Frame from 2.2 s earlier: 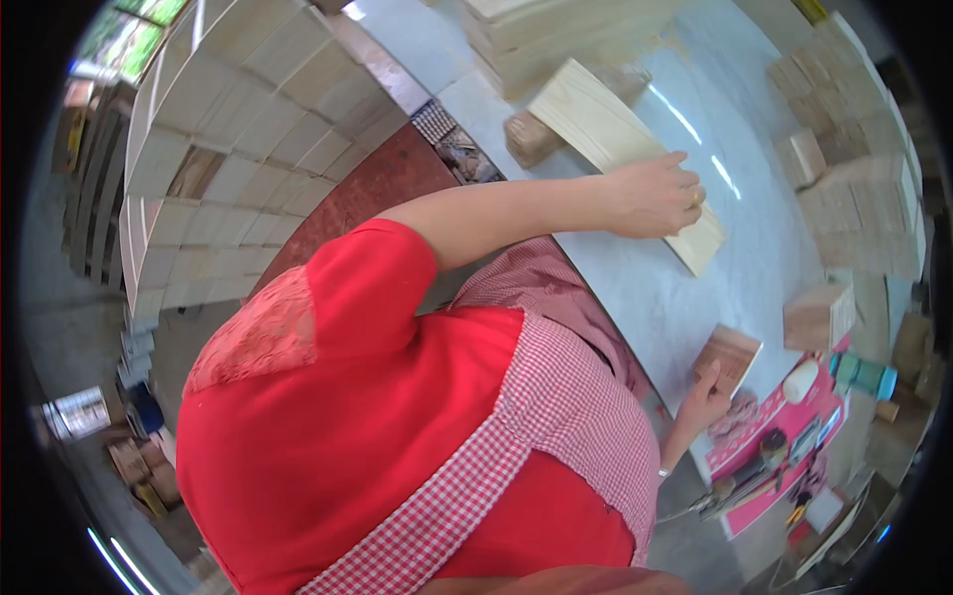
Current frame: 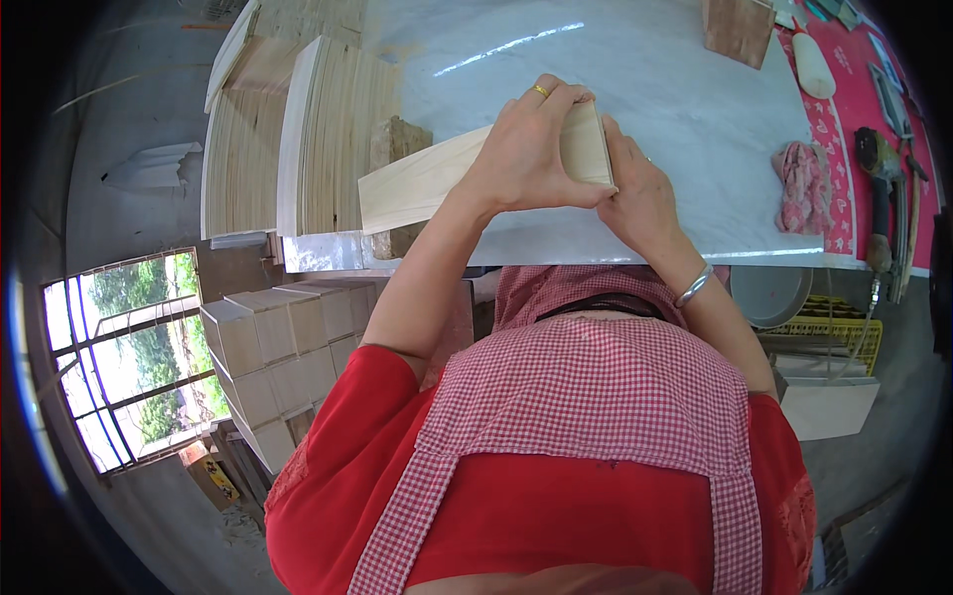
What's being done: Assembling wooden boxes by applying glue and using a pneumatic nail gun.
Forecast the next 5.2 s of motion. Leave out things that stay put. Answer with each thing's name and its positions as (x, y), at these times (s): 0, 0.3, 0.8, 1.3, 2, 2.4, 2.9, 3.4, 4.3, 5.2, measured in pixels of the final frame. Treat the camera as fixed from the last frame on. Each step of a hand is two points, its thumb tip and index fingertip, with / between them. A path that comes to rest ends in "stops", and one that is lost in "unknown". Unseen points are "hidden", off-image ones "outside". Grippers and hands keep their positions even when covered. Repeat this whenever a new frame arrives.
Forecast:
pneumatic nail gun: (879, 178) (879, 178) (879, 178) (879, 178) (879, 178) (879, 178) (879, 178) (879, 178) (879, 178) (878, 153)
right hand: (598, 183)/(609, 116) (598, 185)/(609, 117) (597, 198)/(602, 108) (607, 113)/(591, 91) (590, 115)/(580, 129) (594, 121)/(579, 129) (602, 186)/(583, 114) (589, 192)/(598, 112) (730, 202)/(729, 203) (868, 196)/(881, 197)

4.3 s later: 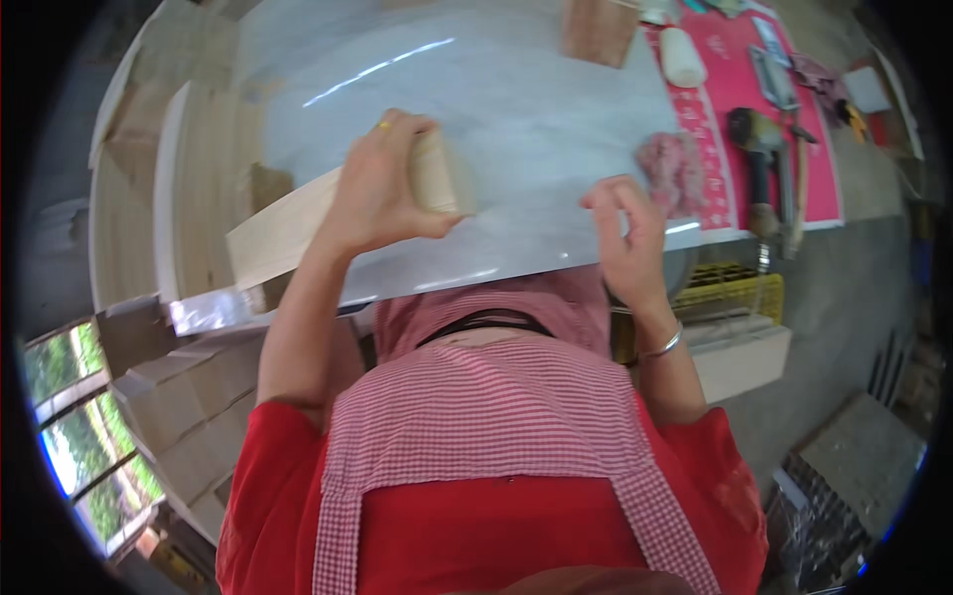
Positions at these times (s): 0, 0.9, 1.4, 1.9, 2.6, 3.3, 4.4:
long pale wooden board: (331, 208) (337, 192) (345, 195) (346, 188) (351, 191) (352, 195) (356, 106)
pneumatic nail gun: (759, 153) (767, 139) (565, 171) (550, 155) (496, 116) (470, 84) (750, 156)
left hand: (448, 210)/(433, 127) (461, 197)/(447, 119) (484, 195)/(459, 111) (485, 192)/(465, 111) (490, 192)/(449, 127) (491, 200)/(451, 138) (288, 86)/(317, 82)
right hand: (596, 205)/(596, 205) (751, 173)/(765, 171) (623, 212)/(657, 149) (617, 204)/(648, 120) (590, 135)/(583, 87) (566, 101)/(565, 65) (750, 195)/(770, 170)

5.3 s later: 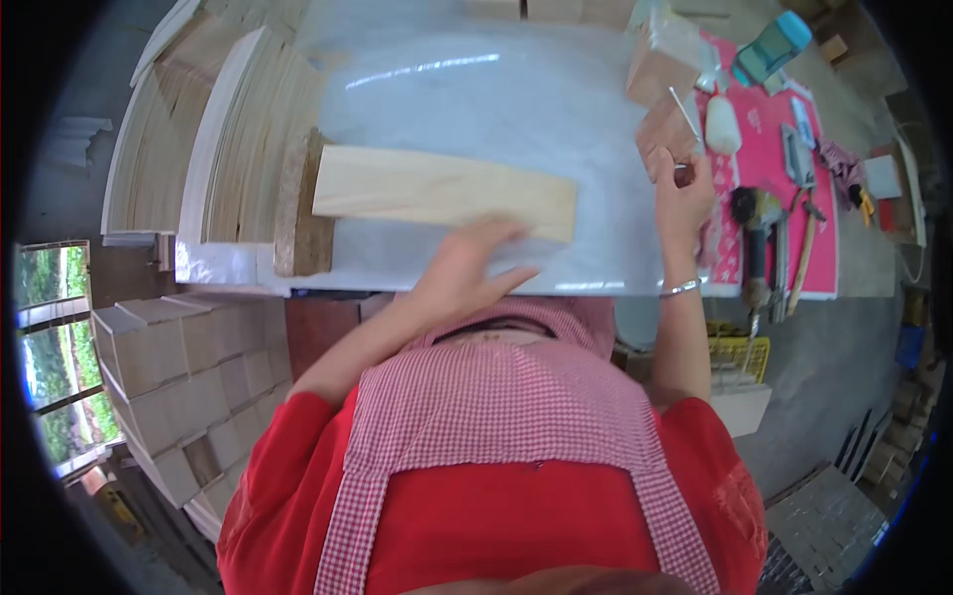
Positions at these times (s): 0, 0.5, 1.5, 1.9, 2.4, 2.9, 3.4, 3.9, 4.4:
long pale wooden board: (447, 190) (441, 187) (453, 178) (459, 174) stops
small brown wooden end panel: (669, 134) (620, 217) (577, 189) (576, 189) (589, 194) (589, 195) hidden hidden hidden
left hand: (530, 273)/(525, 228) (553, 241)/(565, 165) unknown
right hand: (661, 153)/(675, 162) (604, 231)/(626, 198) (558, 214)/(590, 167) (558, 215)/(588, 167) (546, 241)/(591, 150) (582, 245)/(608, 201) (575, 239)/(591, 221) (564, 228)/(615, 176) (609, 296)/(639, 240)

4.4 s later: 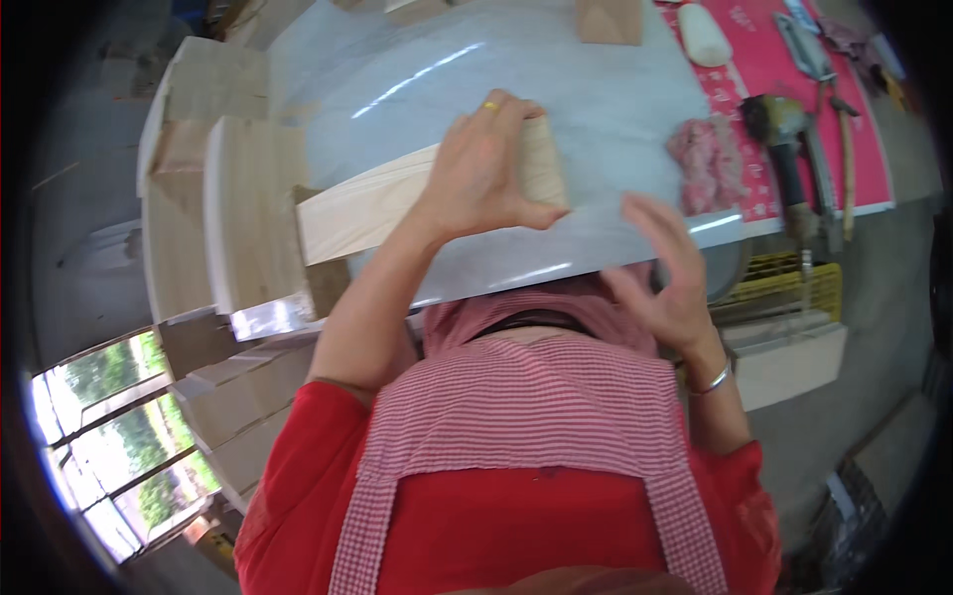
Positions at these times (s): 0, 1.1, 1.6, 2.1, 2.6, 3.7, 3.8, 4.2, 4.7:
long pale wooden board: (424, 187) (428, 169) (431, 169) (430, 174) (427, 180) (437, 203) (448, 208) (476, 195) (479, 207)
small brown wooden end panel: hidden (343, 254) (343, 253) (341, 254) (339, 258) (323, 206) (322, 201) (361, 234) (357, 237)
small brown wooden end panel: hidden (595, 182) (595, 182) (594, 183) hidden (569, 201) (559, 124) (606, 139) (610, 150)
pneumatic nail gun: (779, 144) (750, 137) (700, 142) (683, 141) (631, 77) (799, 93) (805, 102) (792, 123) (786, 139)
left hand: (552, 207)/(538, 114) (585, 195)/(567, 102) (588, 191)/(568, 106) (587, 186)/(566, 104) (592, 196)/(554, 85) (477, 169)/(447, 118) (481, 193)/(463, 155) (529, 230)/(526, 202) (532, 219)/(515, 165)
right hand: (618, 271)/(630, 201) (748, 192)/(756, 141) (723, 206)/(718, 138) (712, 204)/(723, 142) (678, 125)/(681, 67) (816, 146)/(819, 108) (819, 155)/(825, 113) (800, 151)/(818, 126) (700, 37)/(742, 36)

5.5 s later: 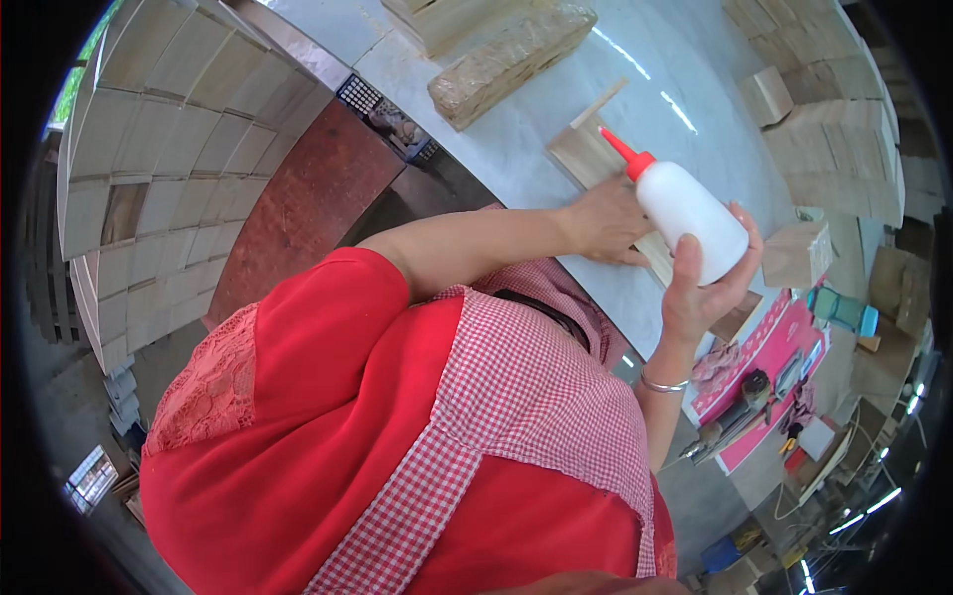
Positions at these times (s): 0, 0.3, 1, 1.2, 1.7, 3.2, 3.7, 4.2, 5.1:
white glue bottle with red nozzle: (688, 217) (667, 201) (702, 156) (698, 168) (778, 377) (755, 402) (778, 334) (773, 313) (784, 325)
long pale wooden board: hidden hidden hidden hidden hidden hidden hidden outside (744, 115)
left hand: (647, 263)/(669, 215) (651, 251)/(673, 223) (645, 264)/(671, 212) (646, 264)/(673, 213) (517, 253)/(551, 208) (618, 239)/(658, 193) (601, 213)/(612, 205) outside (665, 55)/(722, 61)
right hand: (681, 233)/(733, 209) (663, 221)/(719, 191) (692, 168)/(748, 155) (688, 178)/(744, 163) (776, 394)/(788, 387) (750, 407)/(775, 403) (772, 328)/(778, 349) (774, 328)/(783, 341) (792, 288)/(775, 252)

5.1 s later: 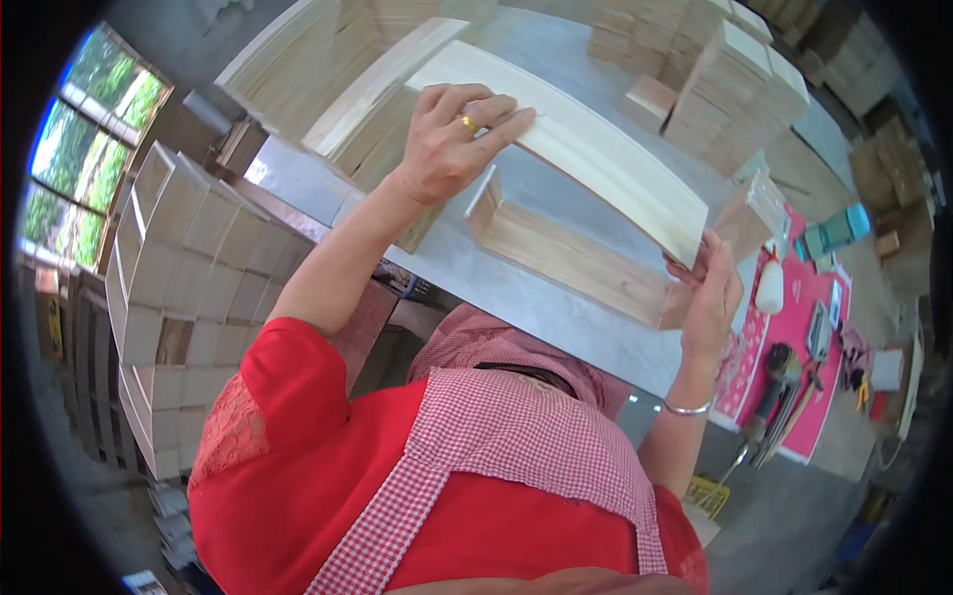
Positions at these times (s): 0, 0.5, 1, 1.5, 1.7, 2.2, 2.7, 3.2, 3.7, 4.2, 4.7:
long pale wooden board: (573, 265) (573, 265) (573, 265) (573, 265) (573, 265) (578, 266) (561, 292) (569, 300) (565, 304) (543, 294) (567, 274)
small brown wooden end panel: (484, 204) (484, 204) (484, 204) (484, 204) (484, 204) (486, 198) (448, 269) (444, 267) (441, 274) (448, 242) (480, 206)
small brown wooden end panel: (676, 305) (676, 305) (676, 305) (676, 305) (676, 305) (688, 314) (675, 361) (663, 381) (665, 389) (671, 351) (698, 280)
long pale wooden board: (578, 137) (587, 162) (624, 179) (665, 230) (712, 218) (550, 155) (338, 120) (353, 95) (339, 149) (311, 163) hidden
left hand: (495, 136)/(525, 113) (497, 139)/(524, 120) (541, 135)/(551, 116) (585, 170)/(608, 116) (559, 141)/(565, 80) (468, 88)/(449, 45) (397, 83)/(366, 50) (371, 98)/(340, 81) (371, 107)/(329, 84) (368, 121)/(337, 98) (329, 144)/(290, 119)
right hand: (721, 242)/(699, 226) (712, 254)/(701, 229) (712, 258)/(723, 244) (741, 274)/(742, 260) (763, 292)/(771, 270) (657, 326)/(665, 329) (653, 351)/(662, 339) (644, 363)/(654, 345) (637, 368)/(642, 354) (658, 353)/(667, 340) (699, 292)/(705, 295)

